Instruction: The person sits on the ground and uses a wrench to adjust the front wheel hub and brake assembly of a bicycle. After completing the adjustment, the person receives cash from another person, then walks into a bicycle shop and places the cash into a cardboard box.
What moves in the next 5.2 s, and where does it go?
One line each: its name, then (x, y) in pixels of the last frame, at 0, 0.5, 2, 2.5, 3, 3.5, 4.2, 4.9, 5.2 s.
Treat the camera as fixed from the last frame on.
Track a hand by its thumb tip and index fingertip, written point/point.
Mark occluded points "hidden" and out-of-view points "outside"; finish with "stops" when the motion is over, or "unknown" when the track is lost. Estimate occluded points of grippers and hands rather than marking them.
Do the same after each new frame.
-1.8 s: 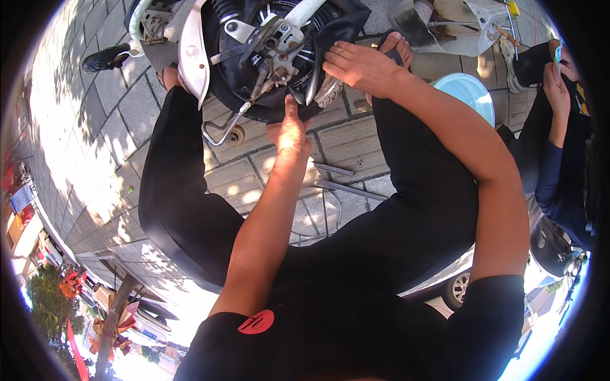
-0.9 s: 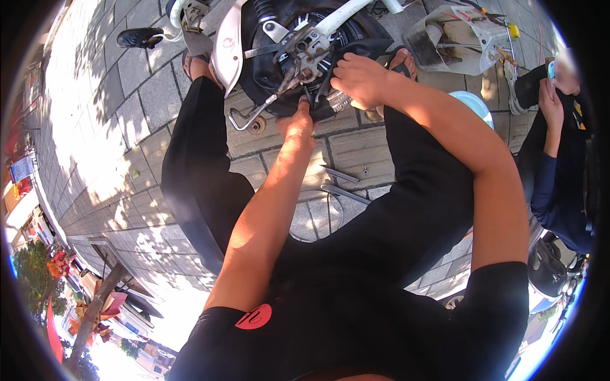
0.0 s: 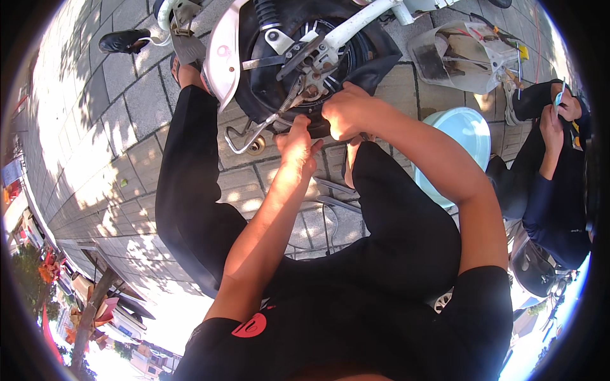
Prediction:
black rubber inner tube: (370, 70) (362, 76) (376, 57) (368, 61) (365, 63) (354, 72) (349, 78) (357, 67) (357, 65)
left hand: (306, 117)/(299, 123) (304, 121)/(304, 123) (311, 123)/(320, 126) (315, 123)/(320, 128) (314, 122)/(319, 128) (301, 122)/(307, 131) (301, 124)/(303, 127) (305, 123)/(306, 129) (302, 125)/(302, 131)
right hand: (342, 129)/(340, 125) (334, 129)/(314, 116) (348, 89)/(341, 67) (344, 99)/(335, 89) (351, 100)/(350, 97) (338, 143)/(332, 124) (355, 71)/(356, 63) (348, 98)/(339, 83) (351, 97)/(349, 95)

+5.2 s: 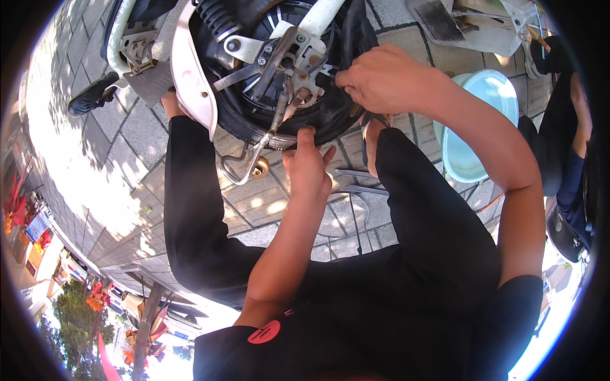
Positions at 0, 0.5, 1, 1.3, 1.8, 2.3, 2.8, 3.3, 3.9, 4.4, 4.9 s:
scooter wheel with black tire: (291, 61) (290, 58) (287, 59) (286, 61) (288, 60) (286, 62) (285, 60) (281, 60) (280, 56) (284, 61) (277, 58)
black rubber inner tube: (353, 44) (350, 50) (350, 50) (347, 40) (350, 62) (340, 63) (339, 49) (345, 54) (350, 41) (345, 48) (341, 49)
left hand: (306, 127)/(308, 131) (337, 162)/(313, 160) (334, 136)/(326, 122) (337, 139)/(324, 124) (339, 130)/(330, 107) (342, 134)/(334, 111) (313, 145)/(311, 119) (359, 120)/(338, 113) (355, 118)/(337, 107) (332, 133)/(321, 124) (344, 130)/(329, 113)
right hand: (354, 86)/(351, 82) (337, 122)/(360, 112) (363, 119)/(341, 104) (342, 91)/(343, 81) (349, 123)/(341, 113) (341, 64)/(333, 46) (359, 81)/(348, 81) (365, 79)/(349, 73) (344, 97)/(358, 94) (362, 79)/(340, 69) (356, 95)/(343, 86)

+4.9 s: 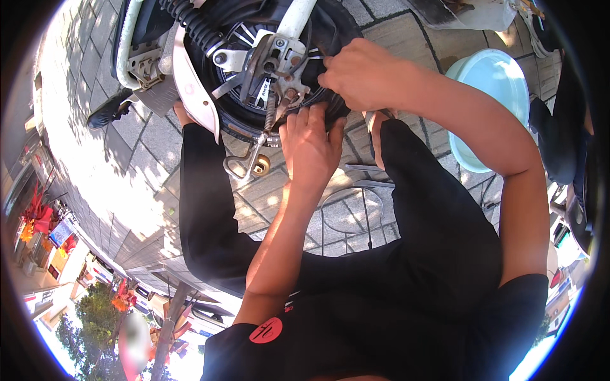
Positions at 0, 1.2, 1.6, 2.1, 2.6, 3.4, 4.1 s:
black rubber inner tube: (330, 46) (332, 59) hidden hidden hidden hidden hidden
left hand: (341, 124)/(325, 109) (342, 127)/(328, 109) (328, 129)/(319, 119) (348, 130)/(322, 98) (356, 118)/(332, 100) (338, 136)/(312, 98) (349, 119)/(331, 104)
right hand: (349, 89)/(336, 81) (354, 114)/(344, 100) (353, 114)/(349, 106) (363, 89)/(341, 75) (350, 95)/(336, 78) (347, 132)/(342, 120) (362, 113)/(352, 102)

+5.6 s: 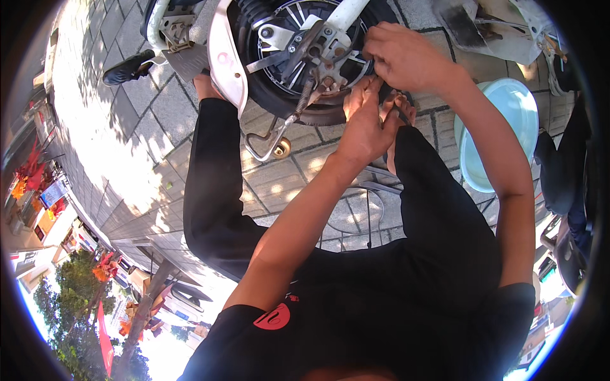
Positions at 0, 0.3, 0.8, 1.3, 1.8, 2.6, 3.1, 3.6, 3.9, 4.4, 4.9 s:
left hand: (394, 117)/(383, 82) (349, 138)/(337, 100) (353, 128)/(343, 99) (356, 127)/(348, 110) (362, 125)/(354, 95) (381, 106)/(371, 61) (385, 107)/(371, 59) (378, 125)/(374, 101) (376, 107)/(377, 81) (364, 66)/(366, 44) (369, 69)/(371, 51)
right hand: (381, 66)/(377, 57) (377, 102)/(365, 74) (390, 98)/(374, 76) (388, 97)/(381, 83) (395, 48)/(396, 45) (396, 45)/(380, 49) (392, 27)/(382, 33) (371, 98)/(364, 96) (352, 119)/(362, 113) (346, 115)/(346, 127) (352, 117)/(354, 125)

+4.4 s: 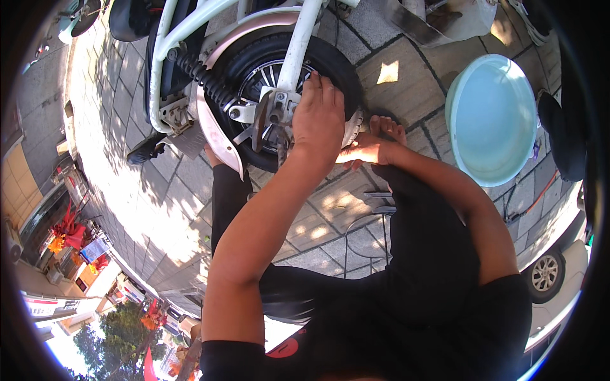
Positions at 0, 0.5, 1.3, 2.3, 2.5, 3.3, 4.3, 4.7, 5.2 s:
left hand: (332, 108)/(328, 86) (338, 109)/(336, 90) (339, 114)/(339, 102) (268, 161)/(259, 151) (274, 155)/(260, 146) (281, 148)/(273, 146) (278, 149)/(270, 137) (273, 146)/(263, 137) (279, 168)/(272, 162)
right hand: (336, 155)/(344, 163) (343, 154)/(350, 159) (355, 130)/(355, 124) (340, 46)/(338, 50) (339, 44)/(337, 47) (338, 52)/(343, 61) (343, 101)/(349, 87) (345, 111)/(349, 92) (344, 113)/(349, 98)

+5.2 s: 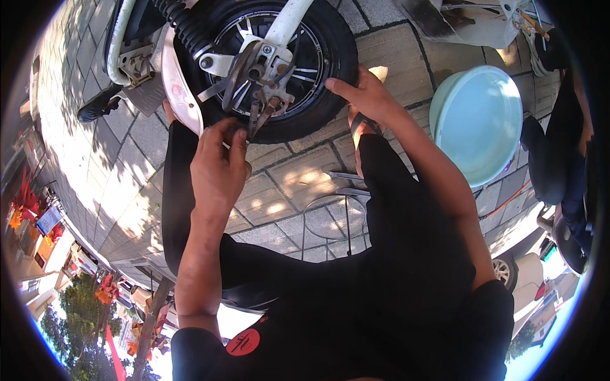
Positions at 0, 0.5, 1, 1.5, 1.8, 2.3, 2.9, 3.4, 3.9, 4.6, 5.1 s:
left hand: (247, 134)/(239, 126) (291, 114)/(298, 113) (288, 106)/(292, 105) (287, 104)/(294, 108) (287, 105)/(293, 108) (289, 105)/(292, 110) (297, 135)/(290, 110) (304, 133)/(295, 106) (307, 132)/(298, 110) (309, 133)/(300, 109) (308, 133)/(303, 111)
right hand: (329, 83)/(335, 69) (322, 105)/(330, 107) (324, 118)/(310, 96) (322, 122)/(300, 101) (325, 122)/(303, 102) (323, 122)/(299, 102) (325, 122)/(300, 102) (325, 113)/(306, 98) (318, 113)/(305, 97) (305, 114)/(307, 108) (302, 111)/(306, 111)

